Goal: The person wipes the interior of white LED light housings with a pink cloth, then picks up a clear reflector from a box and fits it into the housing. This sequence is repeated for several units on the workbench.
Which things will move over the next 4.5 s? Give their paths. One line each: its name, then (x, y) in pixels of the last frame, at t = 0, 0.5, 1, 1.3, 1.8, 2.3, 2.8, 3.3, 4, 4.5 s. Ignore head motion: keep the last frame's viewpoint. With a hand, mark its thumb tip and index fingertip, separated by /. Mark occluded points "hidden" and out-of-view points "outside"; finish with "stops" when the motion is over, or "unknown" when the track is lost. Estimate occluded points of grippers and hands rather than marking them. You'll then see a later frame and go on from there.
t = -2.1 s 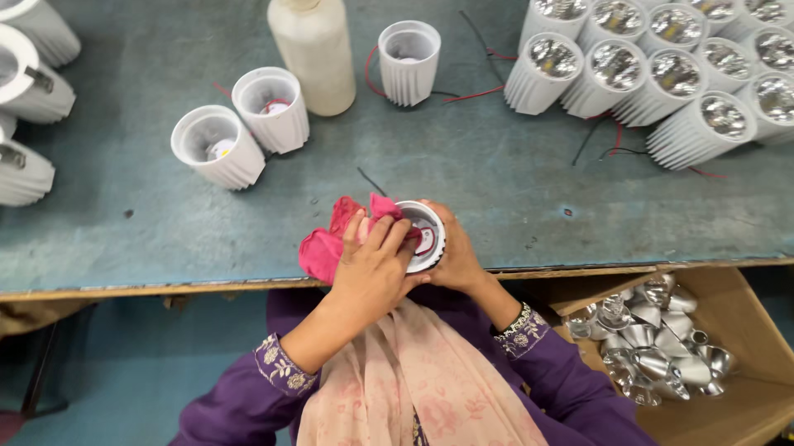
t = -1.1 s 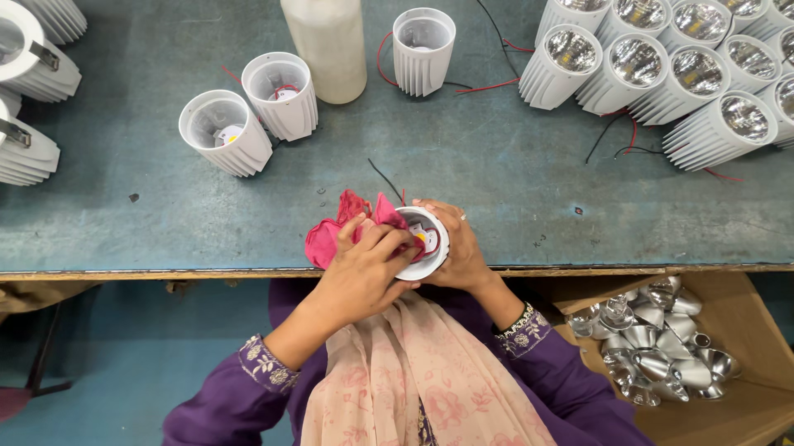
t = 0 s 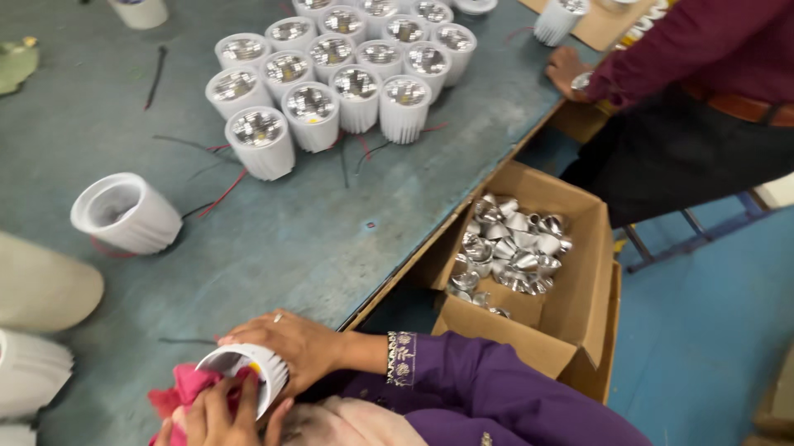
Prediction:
pink cloth: (184, 391) (187, 397) (170, 415) (149, 427) (163, 439) outside outside outside outside outside
white ribbed LED housing: (246, 379) (247, 381) (255, 372) (247, 366) (248, 387) (246, 387) (256, 339) (260, 341) (233, 395) (259, 383)
left hand: (290, 404)/(247, 374) (297, 401)/(252, 375) (271, 412)/(252, 385) (274, 427)/(234, 394) (284, 409)/(246, 380) (283, 434)/(257, 417) outside (200, 431)/(172, 428) (289, 427)/(235, 394) (311, 415)/(250, 385)
right hand: (267, 408)/(231, 340) (270, 410)/(234, 340) (261, 409)/(229, 339) (261, 400)/(231, 333) (259, 406)/(224, 357) (254, 411)/(224, 354) (265, 380)/(255, 312) (271, 392)/(254, 321) (245, 422)/(218, 360) (262, 419)/(233, 362)

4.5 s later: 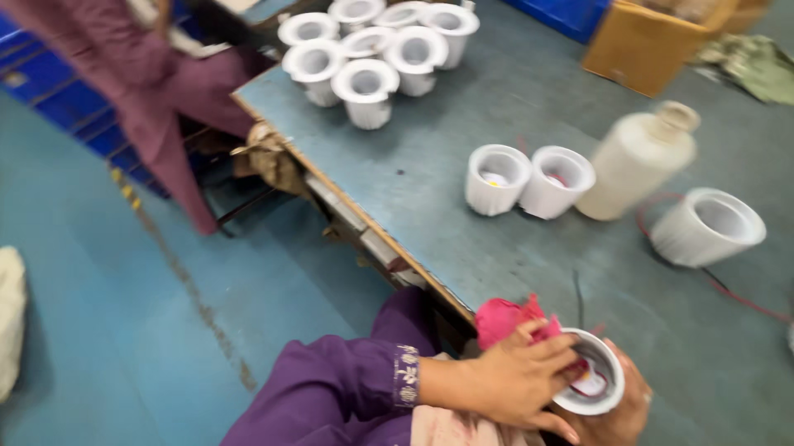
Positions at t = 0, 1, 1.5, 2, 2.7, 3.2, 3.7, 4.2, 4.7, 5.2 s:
pink cloth: (511, 321) (508, 312) (509, 312) (518, 304) (514, 305) (515, 308) (511, 310) (539, 325) (512, 318) (519, 320)
white ribbed LED housing: (584, 372) (585, 361) (586, 360) (600, 356) (597, 358) (591, 356) (592, 357) (616, 354) (747, 422) (718, 397)
left hand: (569, 436)/(578, 362) (553, 412)/(578, 377) (563, 414)/(576, 363) (565, 416)/(574, 356) (568, 409)/(573, 344) (574, 436)/(584, 373) (565, 416)/(574, 370) (546, 370)/(553, 319) (504, 289)/(507, 274) (511, 287)/(516, 276)
right hand: (545, 377)/(601, 344) (557, 357)/(598, 321) (543, 369)/(617, 342) (554, 357)/(616, 339) (547, 358)/(615, 340) (546, 360)/(609, 340) (546, 359)/(613, 338) (552, 366)/(634, 336) (657, 409)/(758, 411) (637, 393)/(737, 389)

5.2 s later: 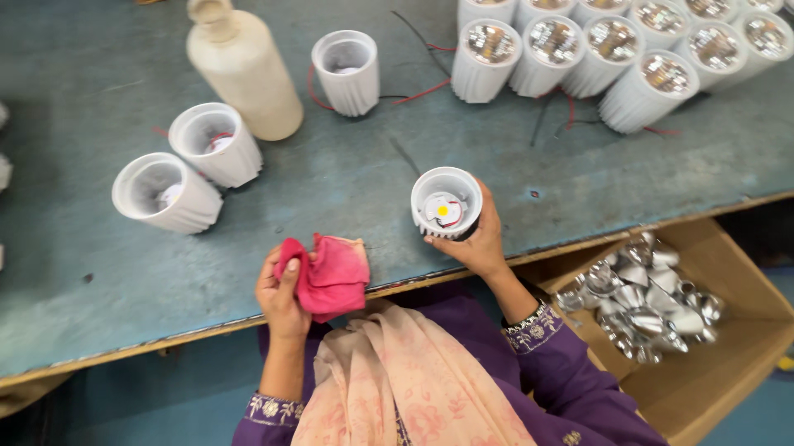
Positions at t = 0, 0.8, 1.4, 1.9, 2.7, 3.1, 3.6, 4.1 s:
pink cloth: (328, 275) (286, 281) (296, 256) stops
white ribbed LED housing: (445, 204) (462, 206) (462, 206) (448, 198) (416, 240) (410, 243) (402, 248) (405, 248)
shiny cone reflector: hidden hidden hidden (616, 296) (507, 218) (502, 219) (434, 244) (411, 247)
left hand: (294, 261)/(292, 246) (278, 241)/(241, 221) (421, 274)/(358, 217) (441, 259)/(382, 200) (427, 274)/(380, 222) stops
right hand: (429, 239)/(464, 177) (662, 287)/(639, 291) (561, 262)/(582, 268) (624, 292)/(612, 280) (513, 204)/(515, 183) (497, 243)/(493, 198) (435, 277)/(422, 235) (412, 276)/(398, 234)

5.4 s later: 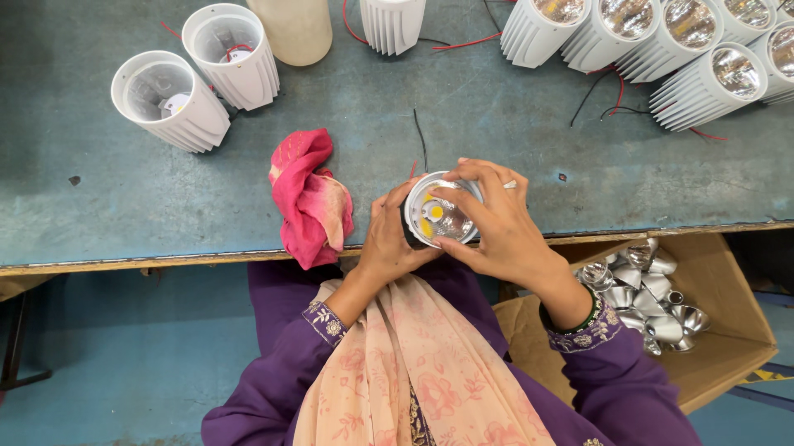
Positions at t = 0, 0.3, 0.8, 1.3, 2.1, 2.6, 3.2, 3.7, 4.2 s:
left hand: (443, 247)/(414, 184) (444, 248)/(415, 185) (448, 247)/(412, 181) (414, 232)/(400, 165) (437, 202)/(433, 173) (431, 202)/(431, 176) (429, 195)/(424, 181) (417, 182)/(429, 170) (423, 190)/(428, 178)
right hand: (436, 242)/(435, 193) (436, 244)/(437, 195) (450, 240)/(428, 196) (459, 250)/(471, 188) (436, 251)/(455, 203) (427, 253)/(451, 207) (422, 257)/(443, 218) (427, 252)/(460, 214) (425, 255)/(454, 219)

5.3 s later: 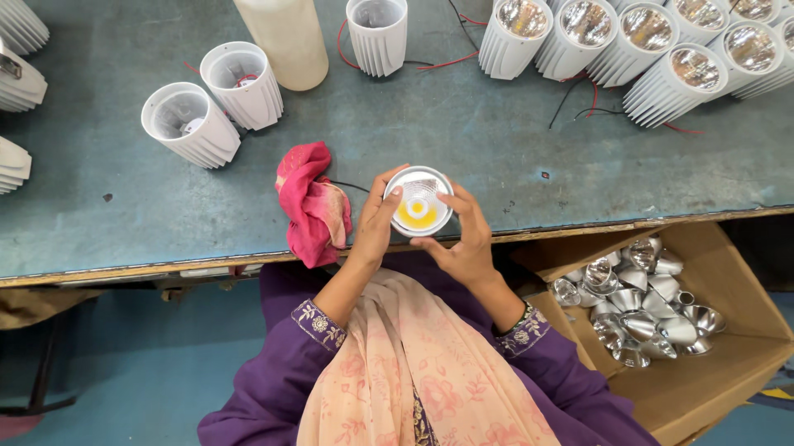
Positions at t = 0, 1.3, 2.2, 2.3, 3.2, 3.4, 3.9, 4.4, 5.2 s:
pink cloth: (313, 204) (313, 204) (313, 204) (313, 204) (313, 204) (313, 204) (297, 213) (311, 224) (313, 223)
white ribbed LED housing: (418, 202) (425, 201) (738, 142) (760, 141) (706, 119) stops
shiny cone reflector: (418, 201) (428, 201) (761, 133) (786, 131) hidden hidden hidden hidden hidden
white ribbed LED housing: (377, 35) (377, 35) (377, 35) (377, 35) (377, 35) (377, 35) (398, 139) (401, 185) (397, 192)
left hand: (398, 188)/(408, 170) (360, 177)/(378, 168) (334, 201)/(331, 194) (333, 200)/(330, 193) (329, 211)/(328, 204) (325, 210)/(324, 203) (287, 186)/(291, 179) (312, 189)/(308, 173) (392, 205)/(399, 195)
right hand: (409, 240)/(442, 193) (407, 243)/(466, 185) (701, 141)/(782, 141) (726, 133)/outside (550, 54)/(582, 31) (370, 74)/(391, 17) (415, 173)/(434, 155) (394, 223)/(440, 160) (388, 224)/(425, 170)

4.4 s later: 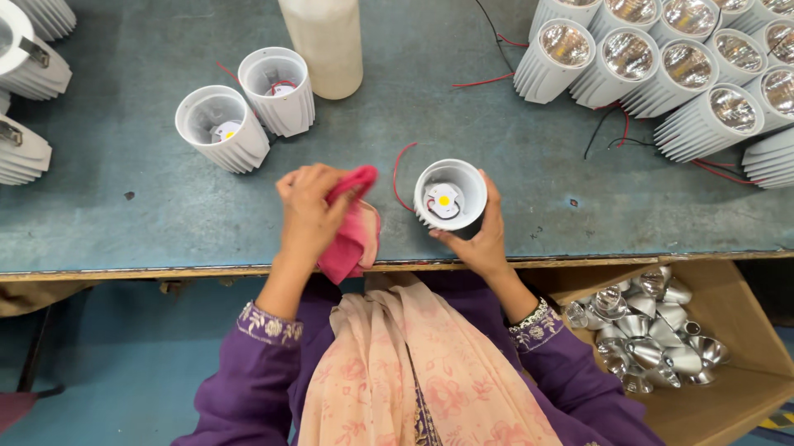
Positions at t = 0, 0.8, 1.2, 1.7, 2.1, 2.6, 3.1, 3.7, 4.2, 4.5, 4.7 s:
pink cloth: (351, 228) (349, 230) (340, 227) (350, 227) (379, 252) (355, 230) (379, 233) (378, 237) (370, 226) (387, 247) (392, 236)
left hand: (354, 192)/(353, 176) (434, 216)/(440, 205) (424, 210)/(423, 210) (448, 228)/(441, 204) (434, 230)/(422, 220) (440, 208)/(440, 208) (440, 208)/(448, 195) (443, 210)/(454, 202) (437, 201)/(439, 191) (440, 218)/(439, 216) (437, 193)/(438, 184)
right hand: (431, 233)/(484, 173) (426, 233)/(473, 184) stops

